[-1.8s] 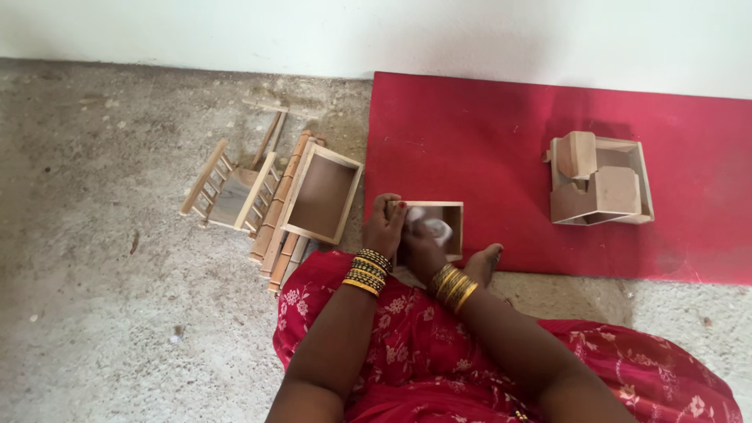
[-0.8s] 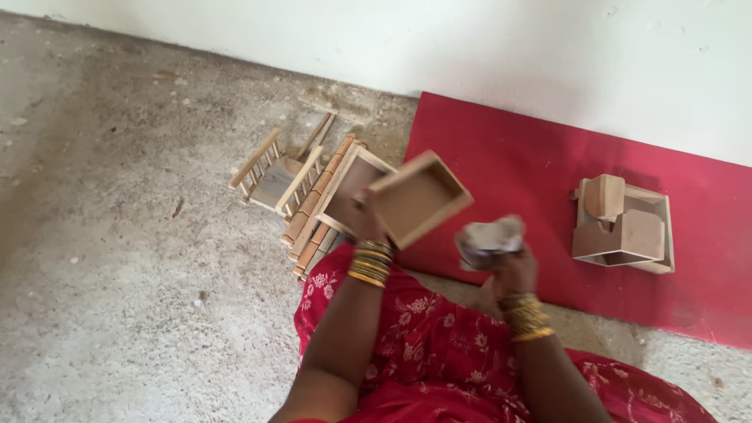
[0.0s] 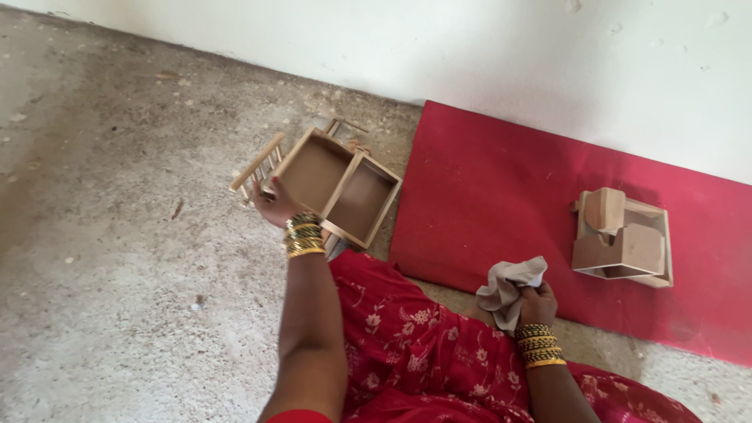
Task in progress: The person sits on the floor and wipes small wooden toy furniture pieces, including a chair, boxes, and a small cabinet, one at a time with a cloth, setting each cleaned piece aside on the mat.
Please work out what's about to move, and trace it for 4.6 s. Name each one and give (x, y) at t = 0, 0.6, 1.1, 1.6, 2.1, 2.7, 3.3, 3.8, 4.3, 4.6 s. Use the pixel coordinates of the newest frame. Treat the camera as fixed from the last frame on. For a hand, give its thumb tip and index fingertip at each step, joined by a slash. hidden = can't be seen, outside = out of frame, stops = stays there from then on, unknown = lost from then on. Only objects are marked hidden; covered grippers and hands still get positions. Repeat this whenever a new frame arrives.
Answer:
grey-white cloth: (509, 288) (505, 287) (552, 282) (633, 240) (527, 220) (550, 279) (550, 292) (513, 248) (482, 236) (476, 233)
shallow wooden box: (313, 174) (297, 166) (298, 159) stops
wooden toy truck: (615, 239) (615, 239) (615, 239) (602, 233) (512, 225) (509, 228) (491, 215) (455, 242) (458, 251) (461, 252)
left hand: (269, 175)/(251, 179) (265, 176)/(249, 171) (434, 230)/(433, 223) (438, 231)/(437, 227) (449, 235)/(446, 227) (450, 252)/(450, 246) (470, 214)/(476, 221) (437, 235)/(420, 237) (460, 262)/(444, 253) (464, 268)/(446, 257)
right hand: (524, 277)/(524, 269) (519, 276)/(522, 269) (570, 281)/(577, 270) (588, 251)/(649, 232) (512, 239)/(531, 214) (539, 296)/(538, 273) (572, 295)/(574, 277) (518, 254)/(519, 246) (484, 234)/(485, 231) (481, 239)/(490, 229)

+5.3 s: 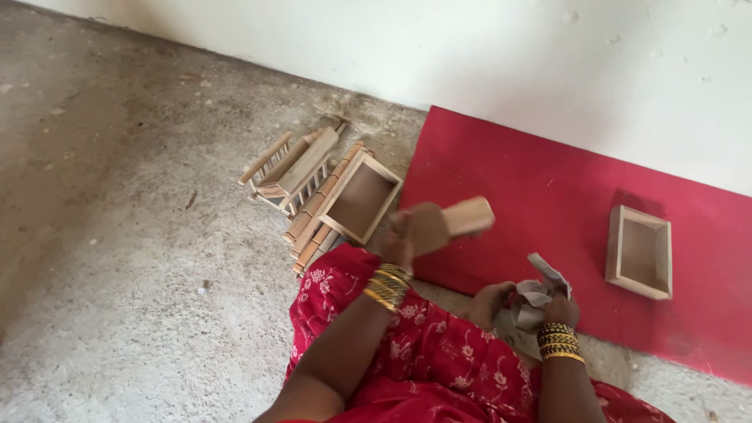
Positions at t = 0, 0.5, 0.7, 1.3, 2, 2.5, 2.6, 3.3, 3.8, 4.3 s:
grey-white cloth: (535, 296) (527, 291) (522, 293) (562, 284) (566, 292) (511, 279) (510, 273) (471, 250) (429, 252) (497, 269)
shallow wooden box: (639, 251) (639, 251) (639, 251) (633, 253) (620, 265) (458, 254) (460, 253) (444, 246) (479, 247) (456, 241)
wooden toy truck: (442, 224) (329, 172) (322, 171) (310, 172) stops
left hand: (407, 211)/(405, 215) (294, 173)/(304, 184) (282, 166)/(290, 169) (289, 190)/(255, 201) (441, 249)/(434, 245) (413, 204)/(419, 213) (413, 205)/(422, 227) (413, 221)/(417, 250) (418, 228)/(424, 257) (402, 214)/(412, 228)
right hand: (561, 273)/(547, 278) (547, 276)/(538, 280) (545, 282)/(535, 280) (575, 273)/(595, 273) (576, 279)/(587, 277) (523, 265)/(505, 258) (516, 255)/(502, 249) (465, 251)/(471, 233) (431, 244)/(434, 226) (498, 257)/(501, 232)

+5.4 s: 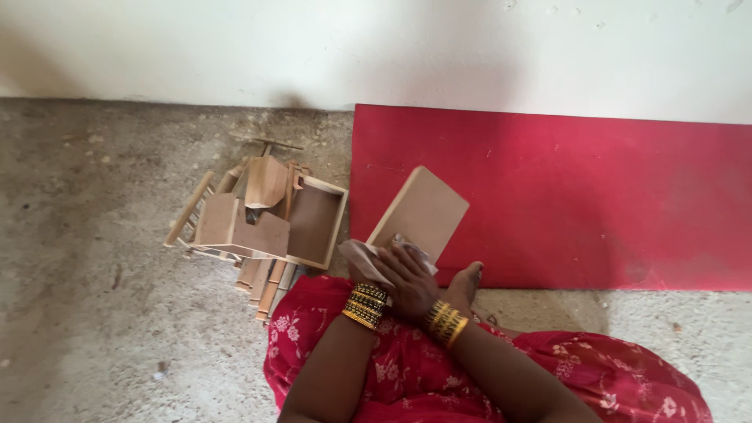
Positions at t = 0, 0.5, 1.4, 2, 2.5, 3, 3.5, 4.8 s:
grey-white cloth: (376, 261) (470, 212) (501, 228) (412, 241) (429, 228) (441, 270) (421, 242) (676, 270)
shallow wooden box: (417, 220) (419, 220) (428, 244) (439, 256) (441, 259) (439, 263) (442, 263) (424, 229)
left hand: (361, 238)/(391, 230) (358, 240)/(386, 226) (379, 239)/(384, 219) (392, 257)/(400, 222) (395, 259)/(401, 222) (400, 243)/(402, 222) (400, 245)/(403, 224) (386, 232)/(377, 223)
right hand: (381, 266)/(381, 250) (469, 194)/(466, 180) (539, 211)/(514, 209) (404, 266)/(404, 260) (425, 258)/(427, 240) (451, 285)/(447, 280) (434, 250)/(435, 243) (678, 264)/(691, 258)

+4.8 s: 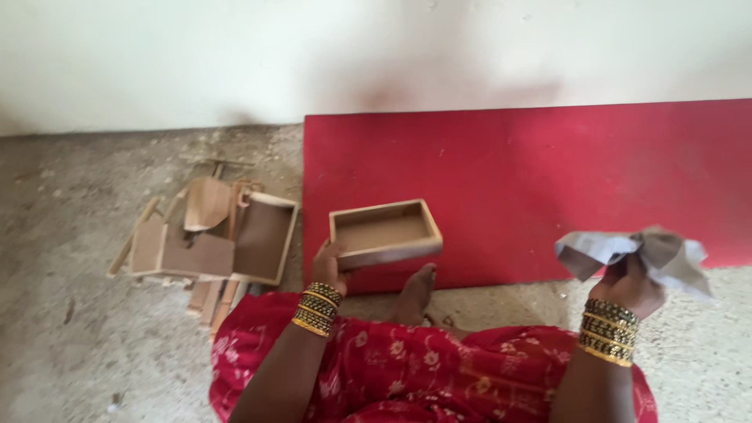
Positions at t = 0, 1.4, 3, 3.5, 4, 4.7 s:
grey-white cloth: (632, 253) (593, 239) (643, 176) (330, 235) (331, 234) (403, 246)
shallow wooden box: (384, 234) (487, 186) stops
wooden toy truck: (189, 235) (189, 235) (358, 227) (384, 247) (382, 246) (369, 255)
left hand: (346, 240)/(340, 231) (66, 272)/(55, 271) (312, 236)/(325, 228) (329, 238)/(357, 226) (329, 239)/(362, 237) (339, 243)/(343, 248)
right hand: (634, 246)/(646, 239) (594, 235)/(595, 223) (665, 159)/(637, 161) (331, 246)/(326, 231) (339, 263)/(338, 246) (377, 237)/(383, 222)

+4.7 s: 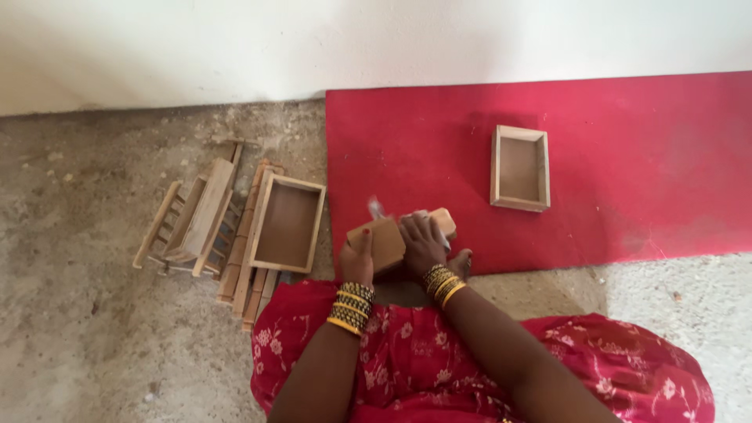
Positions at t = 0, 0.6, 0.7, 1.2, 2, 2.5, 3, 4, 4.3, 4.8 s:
grey-white cloth: (432, 230) (433, 231) (446, 235) (454, 201) (450, 227) (356, 206) (416, 263) (463, 272) (436, 252) (464, 296)
wooden toy truck: (397, 240) (397, 240) (396, 240) (398, 237) (400, 231) (414, 229) (401, 231) (463, 158) (536, 151) (509, 149)
left hand: (366, 228)/(368, 232) (365, 228)/(367, 232) (364, 230)/(365, 233) (367, 225)/(369, 231) (352, 218)/(375, 218) (331, 225)/(366, 212) (348, 230)/(340, 221) (479, 166)/(448, 151) (547, 172)/(526, 146) (514, 160)/(496, 139)
right hand: (406, 222)/(411, 205) (401, 230)/(401, 220) (389, 231)/(392, 225) (435, 197)/(449, 193) (435, 233)/(438, 223) (365, 217)/(374, 186) (430, 277)/(418, 255) (482, 261)/(468, 245) (462, 265)/(451, 260) (461, 268)/(448, 272)

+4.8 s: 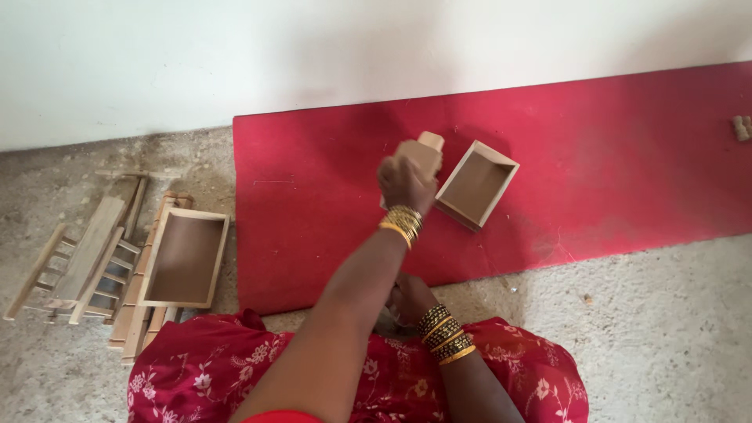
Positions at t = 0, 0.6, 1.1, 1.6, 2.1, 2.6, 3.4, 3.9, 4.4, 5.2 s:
grey-white cloth: (392, 315) (404, 315) (446, 266) (444, 264) (319, 252) (336, 236) (303, 243) (319, 252) (375, 290) (323, 205)
shallow wooden box: (187, 258) (187, 258) (202, 251) (220, 234) (313, 267) (306, 273) (304, 272) (307, 267) (313, 241) (306, 260)
wooden toy truck: (417, 162) (473, 199) stops
left hand: (430, 172)/(408, 153) (453, 220)/(434, 192) (198, 256)/(143, 277) (201, 252)/(196, 259) (293, 239)/(277, 238) (284, 242)/(279, 244) (282, 245)/(279, 245) (269, 240)/(280, 236) (248, 235)/(267, 225) (273, 246)/(295, 259)
right hand: (387, 285)/(376, 290) (410, 279)/(400, 274) (439, 246)/(439, 230) (440, 266)/(445, 256) (326, 265)/(322, 256) (316, 267)/(314, 256) (308, 247)/(304, 241) (304, 280)/(309, 277) (381, 208)/(362, 218) (317, 232)/(320, 215)

